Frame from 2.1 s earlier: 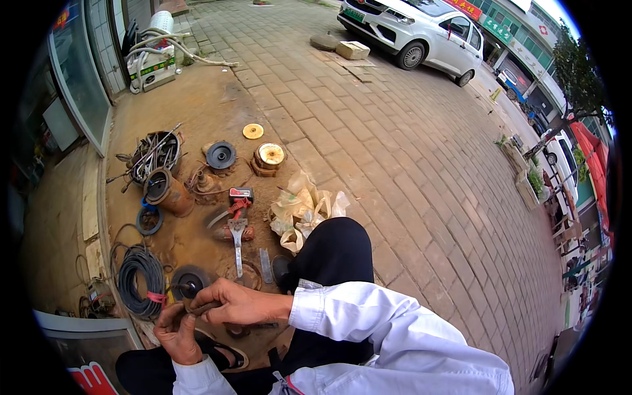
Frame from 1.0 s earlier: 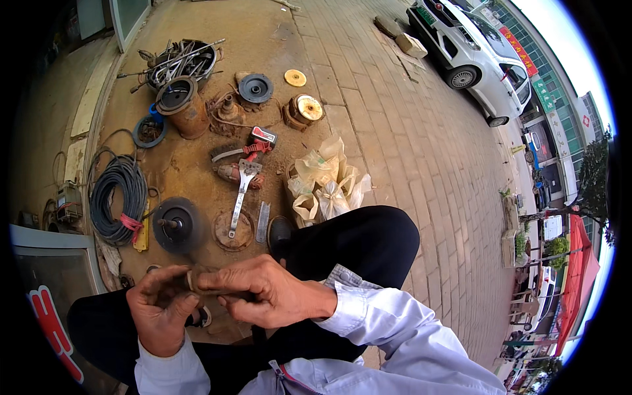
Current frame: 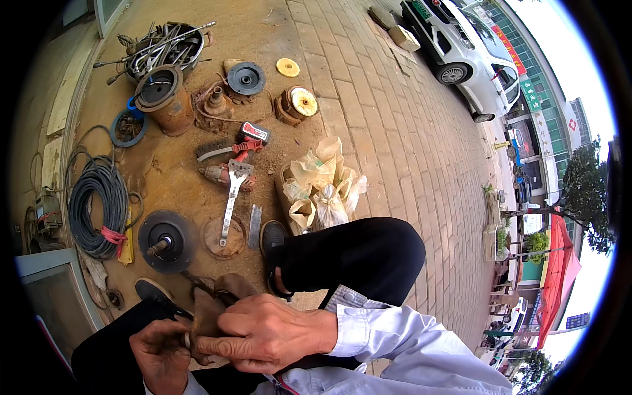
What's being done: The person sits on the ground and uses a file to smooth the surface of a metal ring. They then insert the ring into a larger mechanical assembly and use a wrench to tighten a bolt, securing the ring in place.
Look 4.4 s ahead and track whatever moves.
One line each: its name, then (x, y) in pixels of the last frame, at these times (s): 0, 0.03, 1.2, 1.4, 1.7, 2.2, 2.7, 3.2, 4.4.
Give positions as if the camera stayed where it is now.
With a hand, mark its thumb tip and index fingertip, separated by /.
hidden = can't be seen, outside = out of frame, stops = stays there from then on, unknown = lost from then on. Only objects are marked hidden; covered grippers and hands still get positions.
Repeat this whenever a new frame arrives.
small metal ring: (188, 340) (188, 341) (183, 331) (185, 336) (182, 339) (187, 340) (183, 332) (176, 321) (192, 329)
brown rag: (212, 306) (214, 305) (227, 298) (257, 313) (215, 321) (263, 297) (209, 299) (228, 341) (239, 343)
left hand: (180, 347)/(180, 327) (178, 346)/(179, 327) (177, 340)/(162, 312) (193, 351)/(169, 323) (169, 343)/(166, 319) (191, 352)/(175, 328) (173, 335)/(170, 315) (182, 336)/(172, 313) (196, 340)/(187, 316)
right hand: (239, 353)/(197, 337) (237, 355)/(198, 338) (232, 351)/(198, 335) (236, 362)/(190, 340) (230, 351)/(197, 335) (232, 370)/(188, 342) (231, 347)/(198, 334) (224, 354)/(185, 324) (239, 362)/(199, 334)

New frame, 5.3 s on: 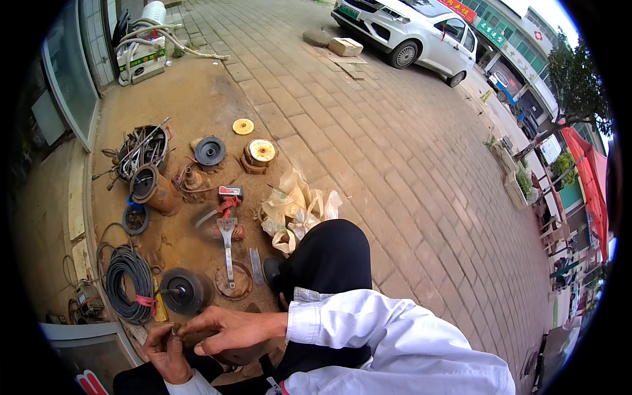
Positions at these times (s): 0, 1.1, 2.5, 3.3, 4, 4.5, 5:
small metal ring: (176, 331) (178, 333) (186, 332) (167, 327) (171, 325) (188, 323) (191, 322)
brown rag: (237, 351) (203, 297) (225, 305) (217, 320) (215, 329) (208, 319) (204, 324)
left hand: (173, 336)/(167, 327) (171, 334)/(173, 328) (188, 341)/(180, 323) (167, 339)/(155, 315) (166, 335)/(163, 312) (190, 333)/(177, 311) (194, 328)/(181, 313)
right hand: (202, 353)/(175, 335) (213, 348)/(186, 329) (210, 343)/(191, 335) (208, 309)/(198, 307) (207, 312)/(196, 309) (204, 316)/(193, 308) (207, 325)/(193, 314)

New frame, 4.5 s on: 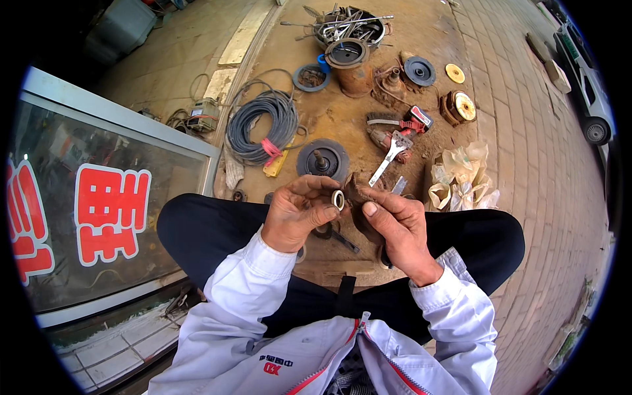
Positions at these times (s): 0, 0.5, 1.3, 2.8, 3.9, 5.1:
small metal ring: (339, 200) (340, 201) (339, 205) (310, 195) (313, 190) (303, 192)
brown rag: (363, 212) (352, 213) (352, 205) (374, 202) (376, 194) (386, 210)
left hand: (333, 211)/(335, 181) (339, 210)/(336, 186) (335, 212)/(334, 193) (302, 194)/(307, 183) (309, 193)/(310, 177) (298, 198)/(304, 181)
right hand: (366, 207)/(355, 190) (357, 217)/(348, 195) (356, 223)/(345, 200) (337, 229)/(334, 197) (335, 222)/(338, 192) (332, 230)/(324, 203)

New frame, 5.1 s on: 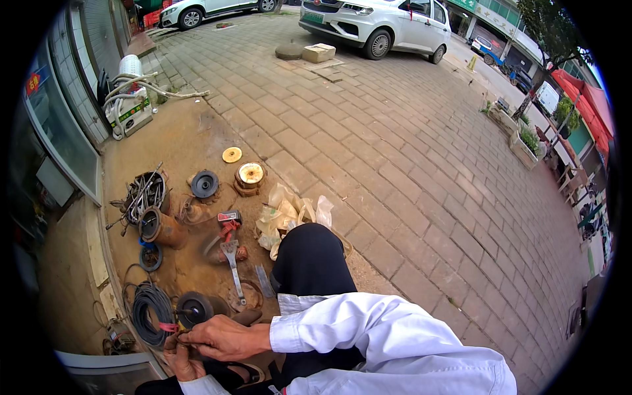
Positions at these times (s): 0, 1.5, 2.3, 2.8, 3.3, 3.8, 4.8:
brown rag: (219, 311) (215, 349) (217, 313) (236, 309) (221, 310) (221, 312) (242, 317)
left hand: (180, 345)/(176, 333) (166, 344)/(163, 332) (176, 342)/(173, 333) (175, 342)/(171, 334) (170, 341)/(167, 333) (172, 341)/(168, 334) (178, 346)/(172, 335)

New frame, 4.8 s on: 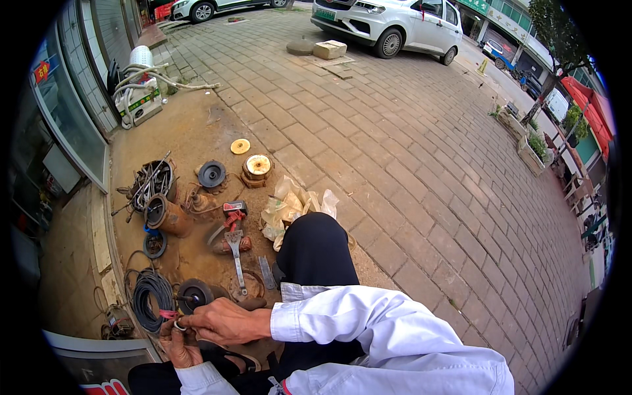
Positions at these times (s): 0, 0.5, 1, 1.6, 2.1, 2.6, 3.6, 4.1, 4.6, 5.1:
small metal ring: (180, 325) (176, 325) (173, 325) (183, 325) (176, 326) (174, 331) (150, 326) (149, 331) (154, 333) (165, 329)
brown rag: (242, 304) (223, 299) (223, 299) (226, 299) (223, 299) (215, 304) (259, 326) (266, 323) (258, 315) (261, 310)
left hand: (176, 331)/(171, 320) (177, 330)/(172, 321) (167, 328)/(163, 320) (176, 327)/(174, 320) (176, 331)/(173, 321) (166, 334)/(167, 323) (140, 334)/(143, 321) (141, 338)/(142, 325) (146, 341)/(146, 328) (152, 334)/(155, 321)
right hand: (202, 333)/(182, 318) (202, 334)/(178, 320) (206, 338)/(182, 326) (202, 329)/(183, 314) (202, 334)/(180, 321) (207, 341)/(182, 332) (253, 333)/(254, 330) (256, 329)/(259, 329) (253, 330)/(252, 328) (249, 338)/(247, 334)

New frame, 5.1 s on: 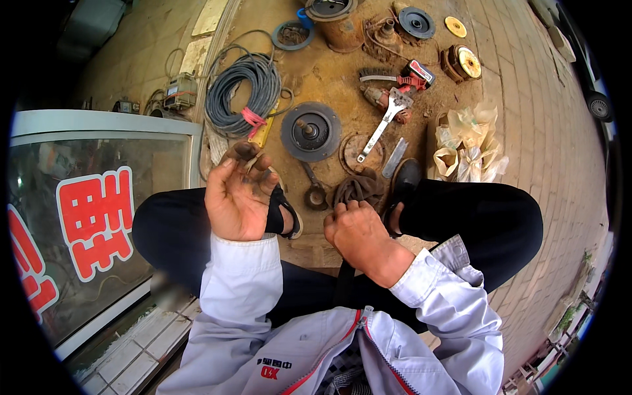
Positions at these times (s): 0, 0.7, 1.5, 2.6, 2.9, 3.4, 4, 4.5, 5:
small metal ring: (251, 164) (305, 132) (305, 133) (305, 161) (330, 166) (391, 140) (375, 156) (372, 162) (373, 162)
left hand: (225, 161)/(243, 144) (307, 142)/(297, 129) (306, 137)/(299, 128) (295, 149)/(313, 138) (316, 150)/(339, 144) (218, 136)/(237, 91) (206, 109)/(206, 81) (213, 114)/(212, 85) (213, 114)/(213, 85)
right hand: (341, 231)/(341, 225) (315, 245)/(314, 239) (318, 243)/(315, 234) (347, 191)/(347, 168) (339, 193)/(338, 160) (391, 140)/(386, 141) (377, 160)/(374, 159) (375, 164)/(373, 164) (386, 153)/(386, 159)

